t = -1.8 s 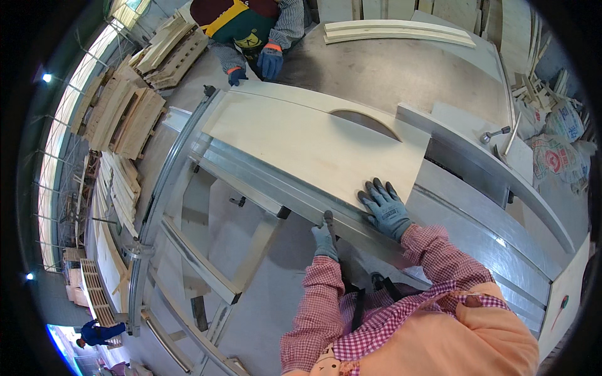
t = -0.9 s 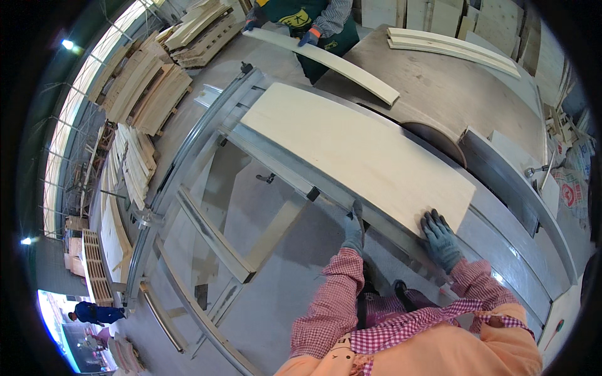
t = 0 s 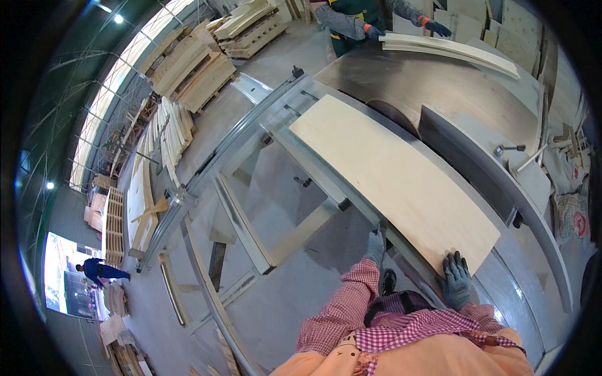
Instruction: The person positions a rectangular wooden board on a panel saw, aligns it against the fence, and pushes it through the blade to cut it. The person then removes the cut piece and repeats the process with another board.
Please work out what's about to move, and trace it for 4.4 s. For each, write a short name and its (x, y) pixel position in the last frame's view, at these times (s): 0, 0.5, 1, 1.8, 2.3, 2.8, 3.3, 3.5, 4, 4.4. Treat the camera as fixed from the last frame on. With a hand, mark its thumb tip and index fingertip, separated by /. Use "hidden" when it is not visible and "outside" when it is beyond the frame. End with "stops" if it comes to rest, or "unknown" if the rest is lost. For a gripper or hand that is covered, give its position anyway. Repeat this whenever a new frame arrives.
long rectangular plywood board: (400, 179) (405, 169) (401, 164) (398, 129) (393, 126) (392, 123) (394, 128) (401, 136) (399, 142) (402, 143)
metal sliding saw table: (353, 197) (356, 191) (363, 198) (369, 186) (367, 186) (368, 185) (365, 180) (365, 174) (376, 188) (374, 186)
left hand: (378, 223)/(379, 227) (373, 204)/(353, 188) (358, 172)/(339, 165) (356, 136)/(342, 130) (350, 129)/(335, 126) (349, 127)/(335, 124) (351, 129)/(334, 126) (360, 171)/(333, 164) (367, 195)/(332, 188) (363, 198)/(328, 192)
right hand: (440, 280)/(447, 259) (448, 281)/(453, 260) (446, 281)/(453, 261) (450, 228)/(453, 209) (442, 220)/(443, 201) (440, 219)/(439, 205) (440, 218)/(438, 203) (441, 217)/(439, 202) (440, 215)/(436, 198) (436, 215)/(433, 198)

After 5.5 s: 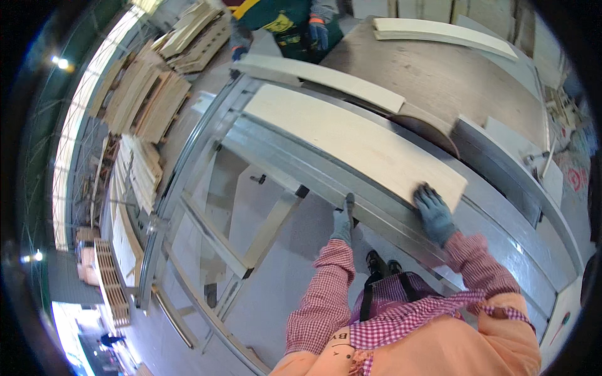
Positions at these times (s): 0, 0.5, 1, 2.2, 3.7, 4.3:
long rectangular plywood board: (362, 141) (398, 176) (405, 173) (393, 147) (339, 98) (322, 89)
metal sliding saw table: (334, 183) (352, 188) (366, 190) (368, 211) (368, 211) (318, 151)
left hand: (346, 198)/(347, 200) (356, 194)/(356, 198) (352, 188)/(348, 203) (356, 155)/(332, 151) (299, 104)/(286, 106) (285, 97)/(274, 99)
right hand: (423, 210)/(417, 193) (470, 267)/(470, 251) (470, 265)/(471, 249) (477, 241)/(492, 219) (416, 166)/(416, 149) (396, 153)/(388, 138)

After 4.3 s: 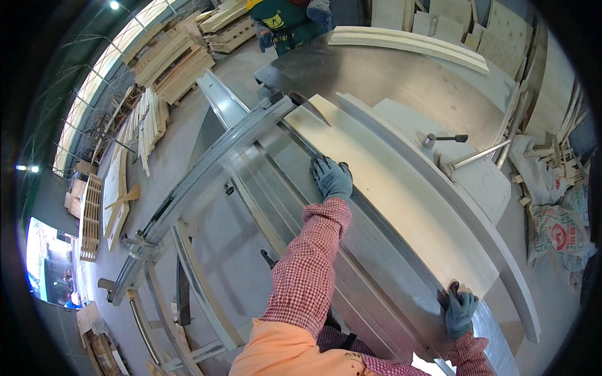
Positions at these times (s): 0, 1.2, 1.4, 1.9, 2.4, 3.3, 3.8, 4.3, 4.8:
long rectangular plywood board: (400, 183) (366, 160) (368, 163) (368, 164) (366, 165) (395, 241) (406, 285) (460, 331) (483, 322)
metal sliding saw table: (362, 258) (324, 220) (326, 221) (335, 223) (337, 231) (342, 257) (393, 302) (458, 337) (458, 337)
left hand: (342, 163)/(324, 158) (318, 226)/(291, 214) (316, 224)/(293, 212) (311, 224)/(289, 211) (333, 267)/(331, 263) (349, 270)/(339, 266) (356, 277)/(328, 263) (448, 327)/(444, 321) (476, 326)/(472, 318)
right hand: (448, 301)/(451, 288) (418, 239)/(414, 227) (416, 238)/(413, 226) (412, 239)/(410, 227) (405, 235)/(403, 223) (435, 348)/(437, 336) (441, 374)/(469, 356) outside outside

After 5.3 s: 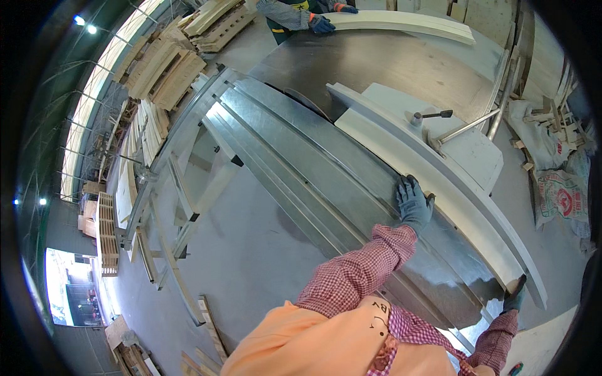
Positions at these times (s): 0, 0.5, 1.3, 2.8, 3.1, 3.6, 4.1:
long rectangular plywood board: (440, 190) (435, 178) (428, 158) (351, 121) (336, 113) (317, 107) (295, 110)
metal sliding saw table: (348, 202) (348, 202) (348, 202) (348, 202) (348, 202) (348, 202) (314, 173)
left hand: (431, 196)/(407, 175) (421, 187)/(398, 168) (401, 170)/(378, 153) (381, 153)/(356, 137) (392, 160)/(368, 142) (383, 160)/(360, 141) (289, 196)/(269, 202)
right hand: (525, 277)/(517, 276) (512, 268)/(506, 269) (504, 253)/(498, 254) (452, 196)/(448, 201) (437, 183)/(443, 184) (410, 160)/(420, 164) (407, 159)/(429, 163)

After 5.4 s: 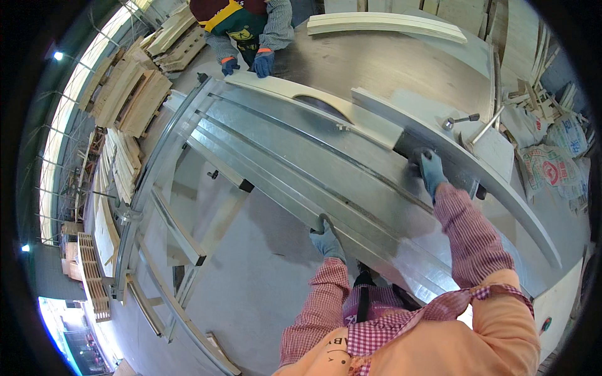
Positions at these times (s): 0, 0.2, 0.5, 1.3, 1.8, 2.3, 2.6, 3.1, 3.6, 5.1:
large square plywood sheet: (560, 310) (560, 310) (560, 310) (560, 310) (560, 310) hidden hidden (524, 375) outside (440, 375)
metal sliding saw table: (343, 183) (355, 185) (370, 192) (384, 214) (438, 251) (442, 250) (447, 255) (420, 204) stops
left hand: (327, 216)/(319, 221) (331, 213)/(324, 219) (323, 208)/(319, 219) (330, 214)/(330, 228) (315, 210)/(322, 208) (344, 227)/(347, 222) (367, 237)/(366, 232) (434, 295)/(420, 295) (481, 328)/(465, 318) (342, 368)/(332, 363)
right hand: (423, 154)/(421, 154) (453, 233)/(451, 226) (484, 301)/(489, 291) (487, 323)/(495, 313) (485, 321)/(495, 315) (511, 370)/(507, 367) (514, 365)/(513, 364) outside outside outside

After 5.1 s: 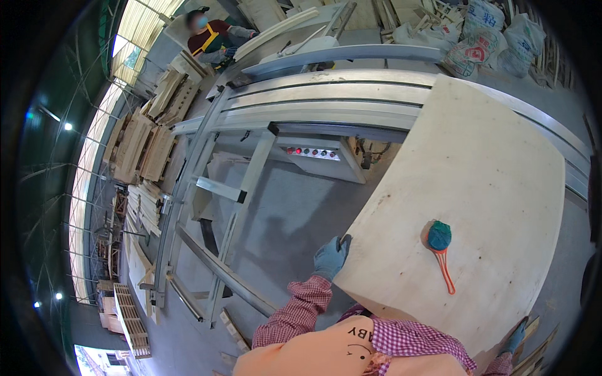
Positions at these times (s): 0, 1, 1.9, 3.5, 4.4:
large square plywood sheet: (466, 216) (325, 197) (328, 135) (305, 123) (311, 125)
green tape measure with orange strap: (438, 236) (438, 236) (438, 236) (322, 56) (300, 47)
metal sliding saw table: (357, 102) (357, 102) (357, 102) (240, 111) (234, 120)
left hand: (349, 238)/(341, 243) (277, 308)/(286, 312) (362, 235)/(371, 227) (234, 214)/(229, 219) (235, 219)/(243, 224)
right hand: (526, 318)/(523, 319) (445, 147)/(452, 153) (420, 112)/(418, 93) (324, 63)/(338, 52) (405, 132)/(403, 114)

